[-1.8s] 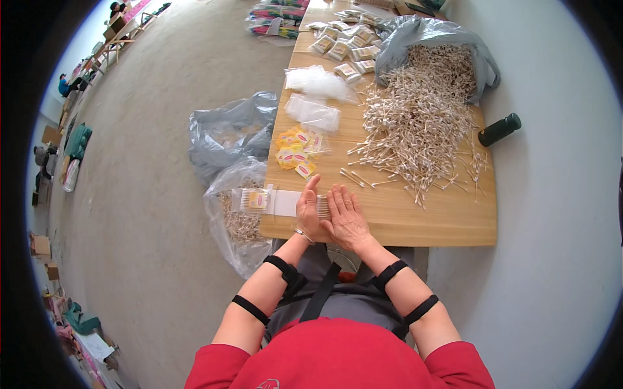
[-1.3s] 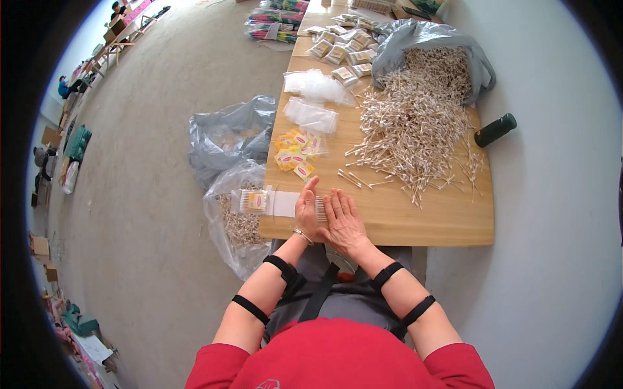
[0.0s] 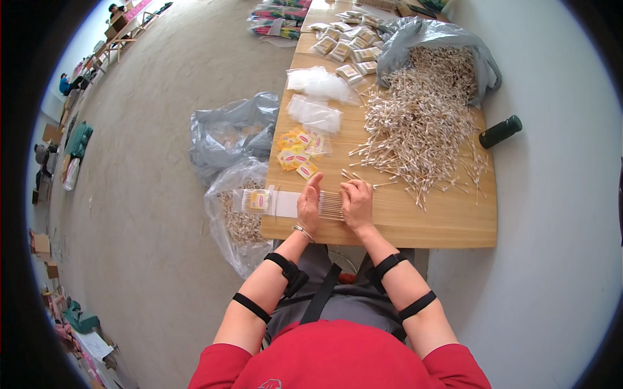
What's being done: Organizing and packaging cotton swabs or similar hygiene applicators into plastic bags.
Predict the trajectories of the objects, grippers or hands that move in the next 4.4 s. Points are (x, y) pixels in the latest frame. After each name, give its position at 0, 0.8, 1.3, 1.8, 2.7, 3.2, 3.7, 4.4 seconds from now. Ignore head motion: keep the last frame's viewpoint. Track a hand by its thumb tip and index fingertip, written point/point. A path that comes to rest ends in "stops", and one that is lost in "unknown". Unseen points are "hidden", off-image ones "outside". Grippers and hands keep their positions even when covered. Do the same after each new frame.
right hand: (342, 194)/(343, 184) (353, 192)/(355, 180) (336, 209)/(349, 183) (333, 217)/(341, 189) (320, 227)/(342, 191) (324, 226)/(341, 191) unknown

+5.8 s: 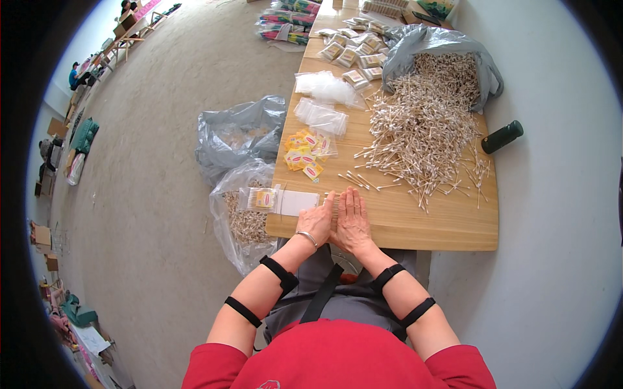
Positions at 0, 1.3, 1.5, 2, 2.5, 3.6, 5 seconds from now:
bunch of cotton swabs: (334, 205) (301, 205) (301, 205) (301, 205) (301, 204) (293, 203) (282, 203)
left hand: (329, 221)/(330, 195) (291, 192)/(294, 180) (288, 191)/(293, 180) (287, 191)/(294, 181) (291, 191)/(297, 181) (286, 191)/(290, 180) (246, 187)/(256, 181)
right hand: (326, 227)/(344, 193) (295, 222)/(313, 194) (293, 222)/(312, 192) (293, 221)/(311, 193) (295, 223)/(311, 193) (289, 224)/(303, 192) (287, 197)/(302, 175)

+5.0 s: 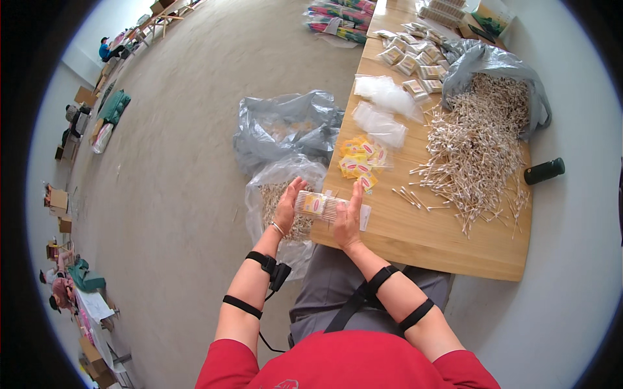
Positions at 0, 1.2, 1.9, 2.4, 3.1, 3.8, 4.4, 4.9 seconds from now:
left hand: (293, 186)/(303, 180) (314, 192)/(311, 175) (396, 224)/(397, 221) (393, 231)/(398, 226) (395, 227)/(397, 213) (397, 228)/(402, 217) (398, 226)/(403, 211) (397, 228)/(400, 212)
right hand: (338, 204)/(356, 183) (382, 203)/(394, 187) (452, 224)/(464, 219) (414, 215)/(417, 211) (404, 211)/(401, 205) (416, 201)/(413, 195) (425, 205)/(430, 203) (425, 208)/(426, 204)

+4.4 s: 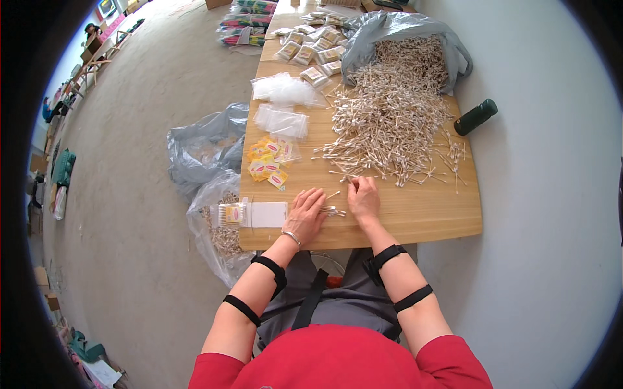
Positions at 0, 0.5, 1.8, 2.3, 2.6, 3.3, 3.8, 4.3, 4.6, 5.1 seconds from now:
bunch of cotton swabs: (331, 210) (328, 210) (310, 204) (306, 202) (325, 202) (332, 203) (330, 206) (318, 210) stops
left hand: (324, 213)/(324, 197) (323, 215)/(321, 199) (298, 197)/(297, 181) (294, 197)/(296, 183) (325, 215)/(320, 189) (338, 219)/(329, 191) (341, 226)/(333, 197) (307, 203)/(300, 185) (314, 201)/(310, 183) (308, 197)/(310, 196)
right hand: (348, 185)/(353, 181) (347, 188)/(346, 184) (302, 230)/(317, 195) (303, 225)/(314, 193) (330, 206)/(333, 183) (348, 204)/(352, 186) (349, 202)/(351, 185) (331, 199)/(333, 184) (330, 201)/(331, 186) (337, 199)/(338, 185)

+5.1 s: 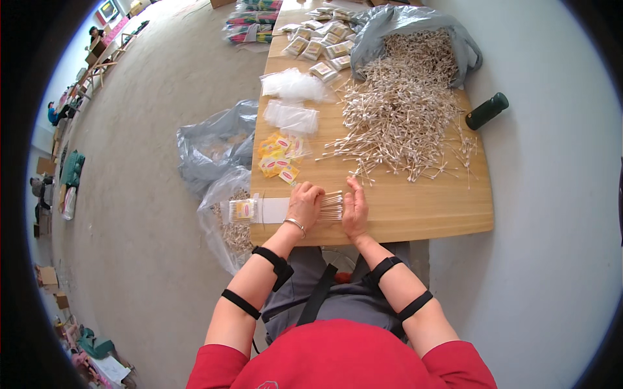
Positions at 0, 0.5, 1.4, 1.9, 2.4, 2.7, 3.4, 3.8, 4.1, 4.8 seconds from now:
bunch of cotton swabs: (331, 206) (316, 210) (311, 211) (320, 203) (315, 203) stops
left hand: (319, 193)/(320, 192) (297, 195)/(304, 182) (291, 195)/(301, 184) (290, 189)/(297, 176) (296, 191)/(301, 178) (293, 191)/(299, 178) (298, 192)/(305, 179) (295, 194)/(299, 182) (316, 239)/(313, 213) (323, 240)/(314, 210)
right hand: (347, 194)/(348, 180) (323, 201)/(326, 180) (307, 231)/(316, 197) (330, 198)/(345, 178) (323, 194)/(327, 177) (321, 196)/(318, 182) (313, 220)/(325, 189) (307, 226)/(324, 188) (308, 225)/(326, 186) unknown

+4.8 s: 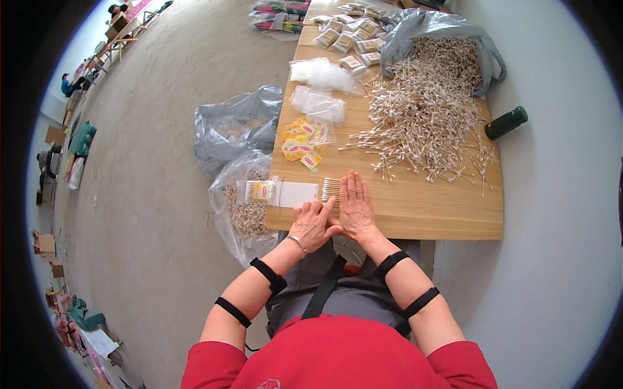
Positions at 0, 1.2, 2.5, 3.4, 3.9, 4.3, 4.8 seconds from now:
bunch of cotton swabs: (332, 192) (333, 190) (333, 195) (332, 197) (318, 196) (292, 196) (292, 193)
left hand: (339, 229)/(333, 198) (345, 223)/(334, 191) (344, 211)/(330, 186) (320, 183)/(323, 171) (306, 183)/(311, 172) (278, 181)/(285, 171) (280, 181)/(288, 171)

